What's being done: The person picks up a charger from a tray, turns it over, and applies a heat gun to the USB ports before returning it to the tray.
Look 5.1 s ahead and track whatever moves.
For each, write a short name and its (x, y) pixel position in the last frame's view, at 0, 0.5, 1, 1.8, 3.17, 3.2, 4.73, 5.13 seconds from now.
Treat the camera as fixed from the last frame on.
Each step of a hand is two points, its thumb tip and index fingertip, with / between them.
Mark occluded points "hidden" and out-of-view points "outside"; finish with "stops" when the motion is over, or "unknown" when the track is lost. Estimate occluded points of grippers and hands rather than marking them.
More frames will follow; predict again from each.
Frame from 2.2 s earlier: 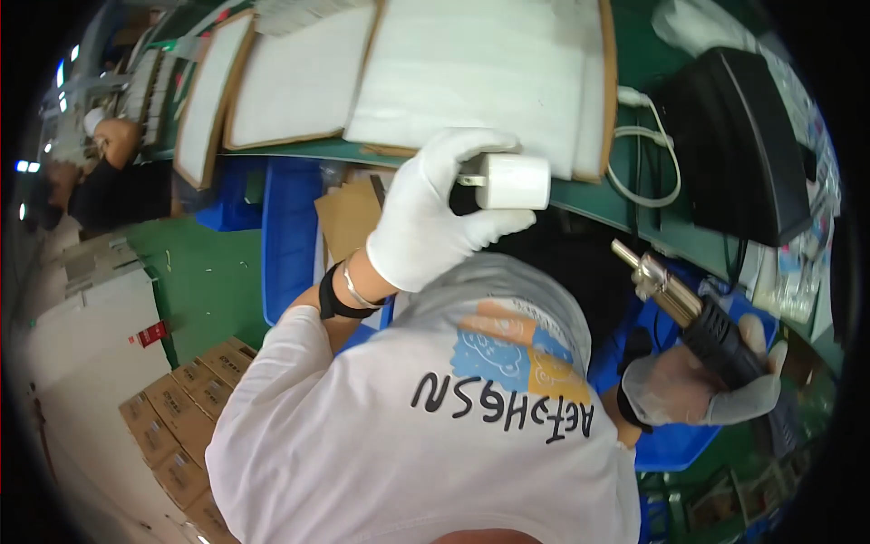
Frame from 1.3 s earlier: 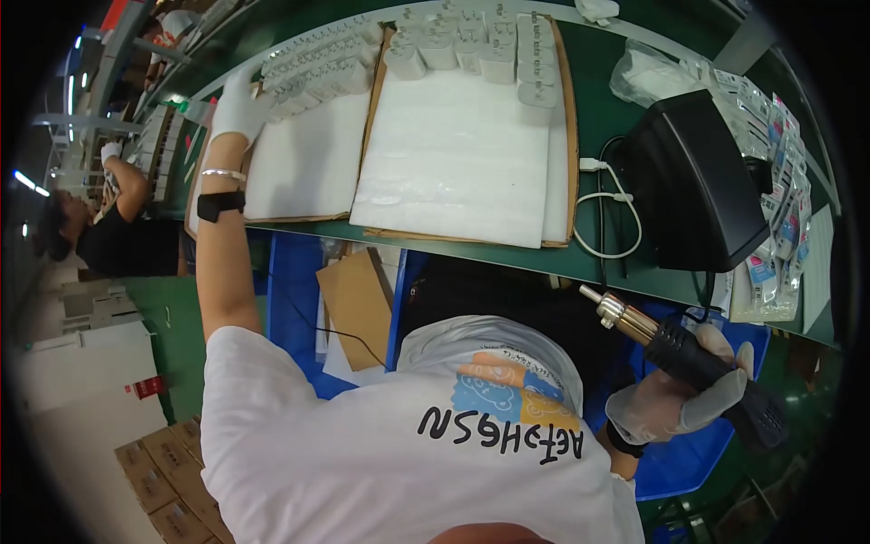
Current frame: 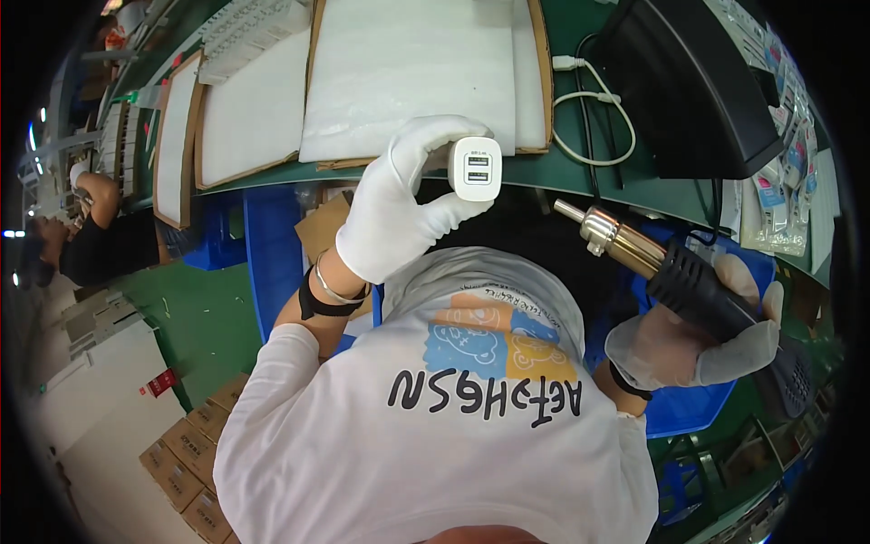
black heat gun with metal nozzle: (682, 277) (661, 295) (652, 282) (642, 275) (629, 285) (632, 282) (635, 248) (641, 250)
white USB charger: (474, 167) (490, 185) (486, 191) (486, 194) (482, 197) (482, 197) (486, 201) (488, 202)
left hand: (483, 205)/(477, 133) (495, 223)/(494, 158) (497, 227)/(496, 164) (495, 230)/(497, 166) (492, 229)/(493, 168) (492, 229)/(493, 168) (492, 235)/(499, 175) (494, 236)/(500, 177)
right hand: (737, 297)/(780, 319) (713, 304)/(771, 323) (693, 304)/(763, 331) (693, 309)/(759, 335) (707, 310)/(770, 332) (707, 309)/(770, 331) (702, 273)/(768, 284) (703, 271)/(768, 285)

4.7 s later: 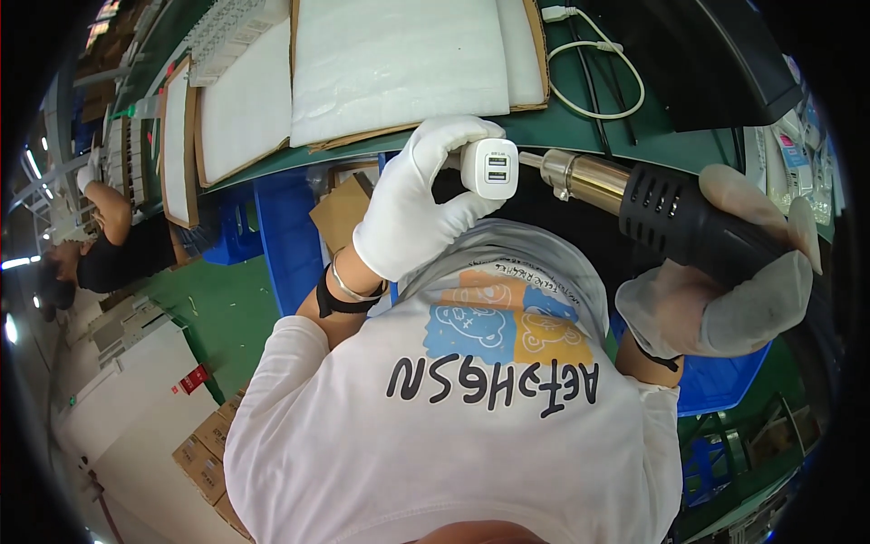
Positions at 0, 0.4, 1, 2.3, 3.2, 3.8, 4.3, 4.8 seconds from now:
black heat gun with metal nozzle: (655, 207) (662, 209) (666, 230) (720, 239) (715, 230) (705, 238) (723, 254) (718, 256)
white USB charger: (491, 167) (493, 168) (492, 167) (456, 134) (197, 93) hidden hidden hidden
white USB charger: hidden hidden hidden hidden outside outside outside (454, 1)
left hand: (495, 201)/(494, 134) (496, 202)/(495, 136) (497, 201)/(494, 135) (471, 169)/(432, 100) (201, 96)/(189, 88) (206, 45)/(196, 16) (441, 7)/outside (455, 31)/outside
right hand: (734, 236)/(808, 252) (736, 234)/(808, 254) (736, 241)/(807, 262) (721, 232)/(817, 290) (768, 272)/(793, 239) (794, 280)/(782, 223) (765, 292)/(800, 282) (793, 310)/(791, 261)

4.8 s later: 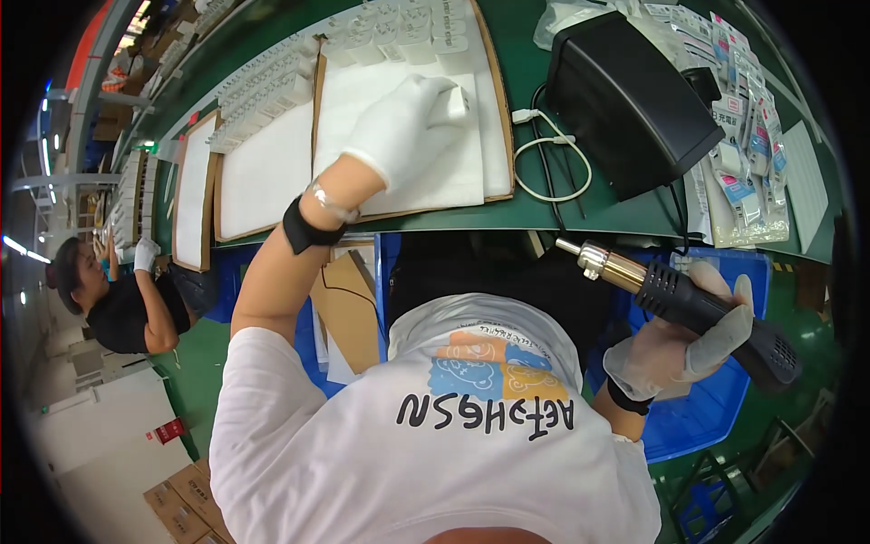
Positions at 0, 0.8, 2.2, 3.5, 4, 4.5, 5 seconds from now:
black heat gun with metal nozzle: (662, 290) (656, 277) (678, 303) (683, 294) (688, 295) (676, 289) (671, 283)
white USB charger: (451, 105) (482, 236) (472, 247) (466, 230) (471, 233) (448, 226) (302, 152)
left hand: (451, 130)/(442, 95) (487, 272)/(482, 209) (493, 283)/(484, 220) (474, 243)/(479, 217) (430, 205)/(495, 229) (469, 253)/(429, 191) (309, 166)/(296, 132)
right hand: (737, 311)/(732, 275) (691, 279)/(750, 284) (670, 293)/(751, 316) (715, 314)/(754, 299) (728, 310)/(770, 302) (737, 302)/(745, 272) (685, 272)/(758, 276)

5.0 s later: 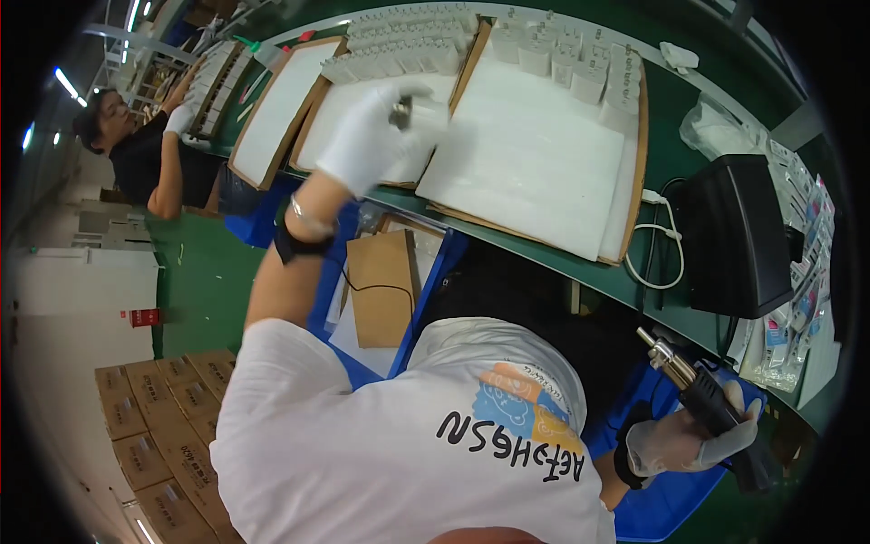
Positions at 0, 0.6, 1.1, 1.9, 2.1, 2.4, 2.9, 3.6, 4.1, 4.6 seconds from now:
black heat gun with metal nozzle: (701, 394) (705, 401) (705, 402) (709, 400) (699, 398) (669, 403) (663, 395) (654, 368) (698, 392) (689, 397)
white USB charger: (428, 118) (430, 92) (432, 75) stops
white USB charger: (616, 113) (616, 113) (608, 122) (574, 275) (575, 286) (572, 295) (572, 299) (571, 302) (565, 277) (563, 281)
left hand: (431, 136)/(432, 96) (487, 66)/(501, 35) (608, 132)/(603, 113) (563, 305)/(589, 246) (563, 318)/(592, 263) (561, 322)/(591, 272) (560, 322)/(591, 277) (561, 324)/(589, 280) (547, 245)/(589, 281) (563, 302)/(568, 253)
right hand: (715, 390)/(766, 418) (726, 418)/(767, 419) (729, 427)/(767, 428) (728, 408)/(768, 433) (717, 402)/(760, 435) (695, 414)/(748, 437) (694, 415)/(736, 428) (701, 407)/(746, 412) (715, 422)/(753, 424) (698, 401)/(745, 428)

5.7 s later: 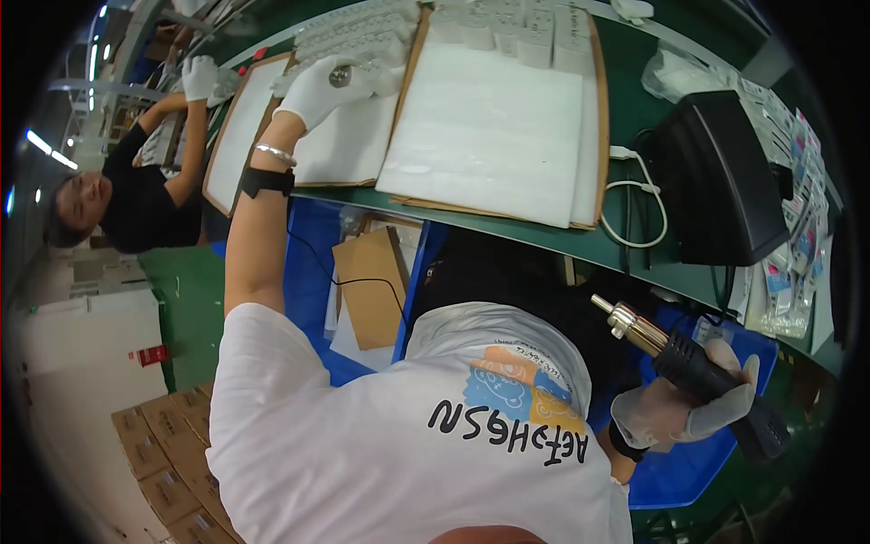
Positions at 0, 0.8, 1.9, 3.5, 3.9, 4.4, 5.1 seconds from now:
white USB charger: (534, 50) (522, 51) (532, 259) (533, 259) (540, 269) (534, 268) (499, 251)
left hand: (363, 89)/(357, 61) (526, 62)/(525, 39) (533, 287)/(541, 231) (513, 239)/(558, 261) (540, 302)/(548, 243) (530, 295)/(534, 237) (452, 238)/(519, 226)
right hand: (722, 397)/(755, 374) (717, 394)/(759, 391) (711, 355)/(751, 370) (697, 356)/(753, 374) (716, 388)/(748, 379) (729, 390)/(747, 370) (727, 391)/(753, 365)

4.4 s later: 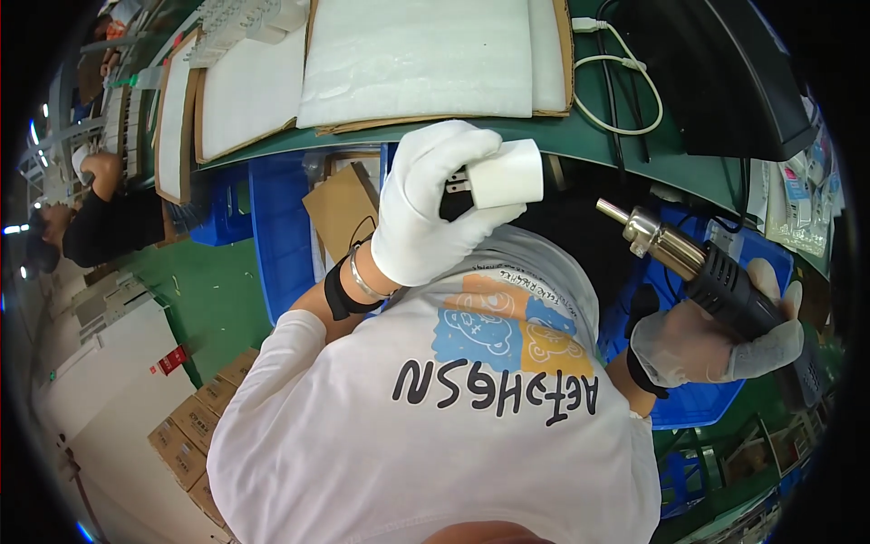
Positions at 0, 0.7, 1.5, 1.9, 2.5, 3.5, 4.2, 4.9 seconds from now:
black heat gun with metal nozzle: (718, 279) (722, 278) (717, 281) (712, 271) (713, 280) (725, 279) (681, 288) (705, 290)
white USB charger: (506, 174) (449, 161) (264, 32) hidden hidden hidden hidden hidden
white USB charger: hidden hidden outside outside outside (500, 157) (495, 155) (489, 153)
left hand: (504, 209)/(488, 134) (377, 157)/(470, 124) (261, 46)/(247, 23) outside outside (501, 196)/(503, 117) unknown
right hand: (768, 326)/(787, 302) (766, 328)/(791, 294) (737, 281)/(795, 298) (745, 299)/(789, 280) (755, 302)/(806, 299) (750, 294)/(796, 280) (724, 292)/(776, 317) (710, 274)/(785, 328)

